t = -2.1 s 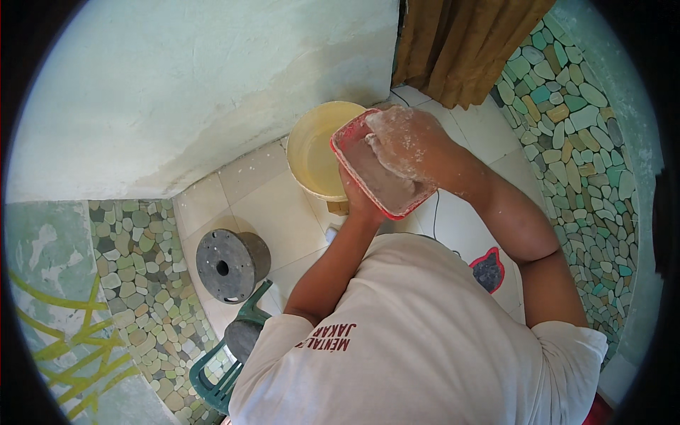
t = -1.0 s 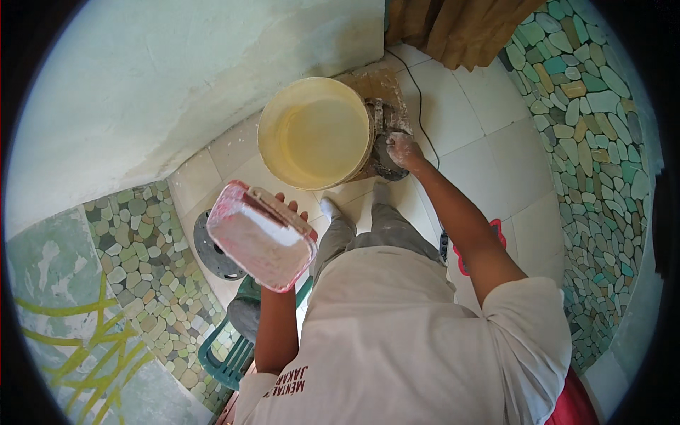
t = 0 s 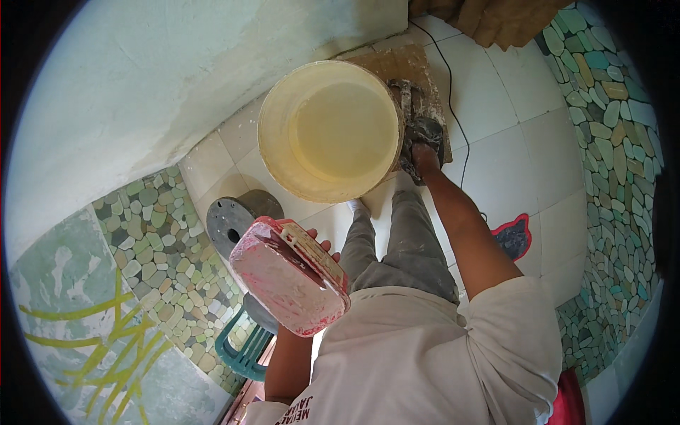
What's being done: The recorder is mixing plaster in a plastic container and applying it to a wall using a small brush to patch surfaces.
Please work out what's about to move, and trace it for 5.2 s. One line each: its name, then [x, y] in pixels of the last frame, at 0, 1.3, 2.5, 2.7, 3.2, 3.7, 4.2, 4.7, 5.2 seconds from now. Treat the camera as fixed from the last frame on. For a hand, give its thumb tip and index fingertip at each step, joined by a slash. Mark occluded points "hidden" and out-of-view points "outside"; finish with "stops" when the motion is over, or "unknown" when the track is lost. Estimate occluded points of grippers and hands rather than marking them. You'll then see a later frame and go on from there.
red plastic container: [290, 276] [391, 195] [360, 205] [357, 200] [300, 201] [206, 247] [187, 257] [170, 251] [135, 212]
red plastic scraper: [294, 257] [418, 188] [399, 208] [391, 195] [330, 204] [210, 242] [181, 248] [147, 272] [118, 223]
left hand: [264, 260]/[305, 230] [356, 161]/[405, 153] [290, 183]/[348, 144] [289, 180]/[343, 142] [236, 204]/[264, 160] [181, 256]/[177, 224] [173, 265]/[165, 242] [158, 262]/[152, 236] [126, 226]/[123, 203]
right hand: [415, 157]/[415, 150] [388, 211]/[396, 183] [319, 247]/[283, 211] [278, 257]/[240, 213] [238, 254]/[220, 234] [166, 275]/[160, 268] [142, 275]/[134, 262] [145, 274]/[144, 265] [118, 226]/[120, 220]

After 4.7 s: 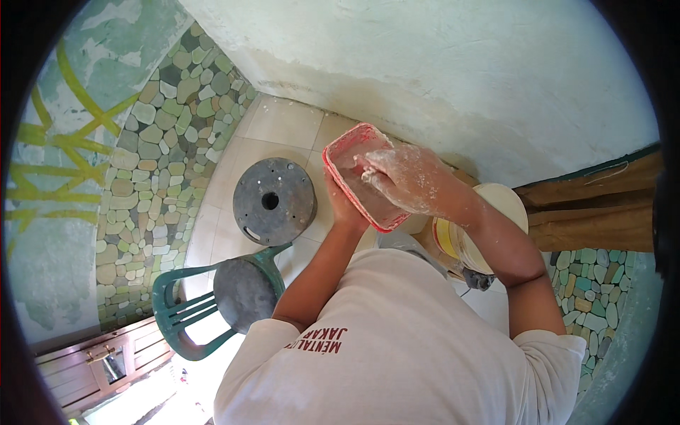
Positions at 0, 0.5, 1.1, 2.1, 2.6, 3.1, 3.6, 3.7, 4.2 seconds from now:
red plastic container: [367, 177] [364, 107] [359, 76] [330, 47] [335, 45] [337, 41] [339, 48] stops
red plastic scraper: [367, 170] [361, 90] [362, 52] [317, 25] [324, 24] [322, 22] [334, 21] stops
left hand: [326, 164]/[358, 143] [330, 95]/[352, 82] [345, 71]/[363, 61] [306, 37]/[327, 33] [313, 35]/[335, 30] [318, 31]/[338, 29] [320, 36]/[341, 32] stops
right hand: [371, 171]/[367, 161] [368, 96]/[364, 92] [363, 46]/[368, 45] [322, 27]/[322, 25] [326, 26]/[331, 25] [324, 22]/[329, 22] [334, 23]/[342, 22] [328, 27]/[334, 26] [333, 26]/[336, 23]

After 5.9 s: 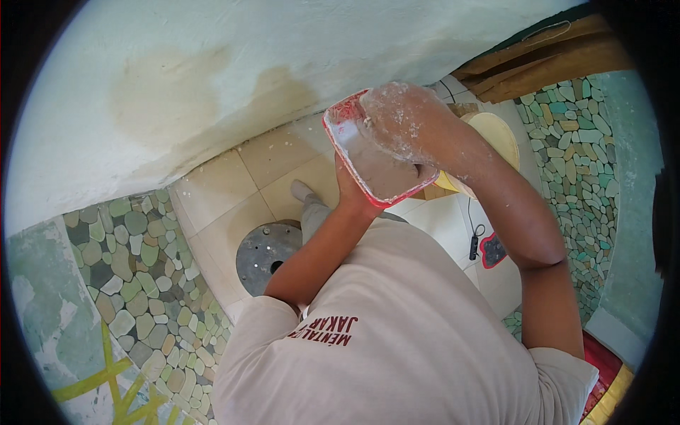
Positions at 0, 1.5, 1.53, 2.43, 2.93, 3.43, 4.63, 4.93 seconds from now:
red plastic container: [377, 151] [335, 132] [332, 129] [337, 130] [327, 130] [331, 137] [332, 138] [329, 133]
red plastic scraper: [380, 138] [326, 93] [323, 91] [322, 110] [327, 110] [335, 117] [322, 108] [333, 115]
left hand: [353, 134]/[385, 121] [388, 138]/[378, 103] [383, 136]/[375, 102] [303, 103]/[332, 91] [295, 112]/[326, 102] [302, 104]/[330, 97] [299, 111]/[329, 103] [296, 99]/[325, 92]
right hand: [366, 120]/[374, 114] [327, 86]/[337, 81] [323, 85]/[334, 80] [318, 82]/[326, 85] [325, 81]/[335, 79] [309, 88]/[325, 91] [318, 73]/[331, 75] [323, 88]/[342, 93]

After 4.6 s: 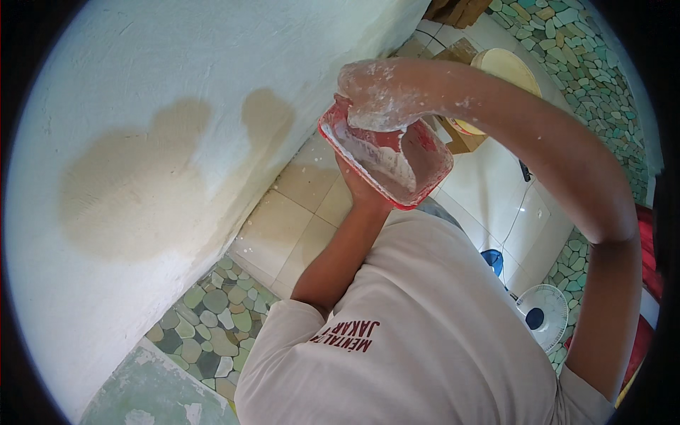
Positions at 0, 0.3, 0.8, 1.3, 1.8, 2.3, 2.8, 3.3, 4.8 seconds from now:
red plastic container: [385, 153] [386, 155] [379, 156] [361, 143] [355, 139] [397, 139] [396, 135] [402, 200] [380, 249]
red plastic scraper: [382, 143] [397, 147] [379, 138] [362, 114] [363, 125] [401, 125] [430, 141] [414, 206] [387, 262]
left hand: [340, 142]/[362, 120] [338, 137]/[356, 113] [328, 145]/[355, 118] [316, 140]/[332, 107] [313, 144]/[330, 111] [358, 137]/[382, 102] [375, 149]/[385, 111] [377, 229]/[376, 188] [352, 274]/[355, 236]
right hand: [359, 110]/[368, 103] [376, 125]/[390, 118] [366, 121]/[374, 110] [375, 123]/[371, 106] [381, 139]/[365, 117] [412, 138]/[395, 120] [443, 148]/[423, 128] [424, 216]/[401, 191] [400, 257]/[394, 248]

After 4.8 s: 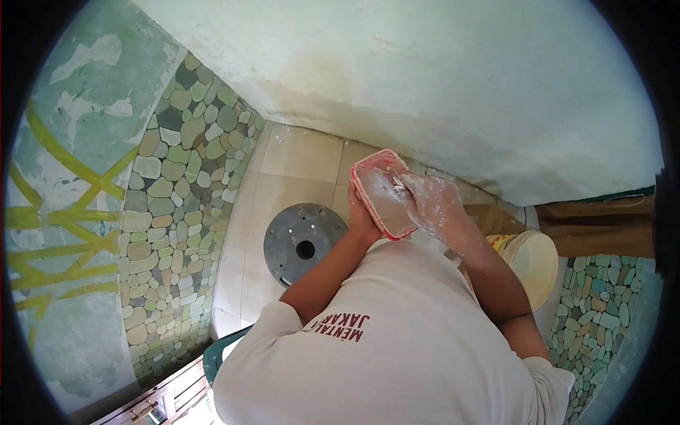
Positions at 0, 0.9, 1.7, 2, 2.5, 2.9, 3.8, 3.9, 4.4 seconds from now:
red plastic container: [385, 194] [336, 103] [311, 100] [271, 99] [262, 97] [256, 102] [236, 105] [243, 103] [285, 105]
red plastic scraper: [394, 185] [342, 92] [308, 85] [250, 89] [247, 90] [240, 87] [233, 95] [238, 94] [274, 93]
left hand: [353, 178]/[387, 169] [321, 85]/[348, 88] [295, 80]/[321, 83] [254, 82]/[281, 82] [249, 80]/[274, 80] [246, 82]/[268, 83] [233, 84]/[246, 79] [238, 82]/[257, 80] [281, 80]/[301, 90]
right hand: [405, 191]/[407, 186] [343, 99]/[346, 99] [310, 86]/[318, 85] [248, 91]/[256, 88] [243, 93]/[251, 88] [237, 90]/[245, 86] [230, 103]/[234, 102] [234, 103]/[238, 102] [271, 97]/[275, 100]

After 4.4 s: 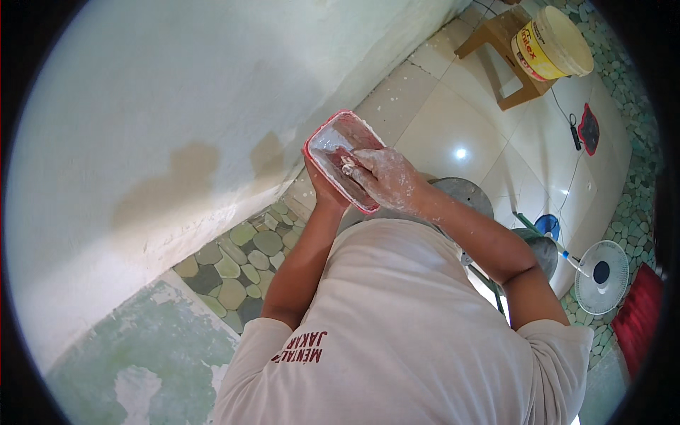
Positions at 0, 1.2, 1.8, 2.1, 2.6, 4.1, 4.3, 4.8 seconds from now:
red plastic container: [346, 160] [400, 127] [398, 123] [406, 112] [427, 105] [406, 88] [383, 99] [394, 86]
red plastic scraper: [344, 163] [407, 125] [414, 117] [425, 110] [446, 101] [450, 69] [431, 52] [392, 31]
left hand: [305, 151]/[332, 130] [383, 107]/[402, 109] [385, 102]/[402, 107] [391, 91]/[410, 96] [415, 82]/[430, 89] [391, 75]/[402, 76] [372, 87]/[378, 87] [383, 73]/[404, 81]
right hand: [352, 169]/[353, 166] [411, 131]/[410, 127] [420, 123]/[418, 118] [431, 118]/[430, 112] [452, 108]/[450, 104] [456, 74]/[454, 71] [438, 55]/[436, 55] [392, 45]/[393, 34]

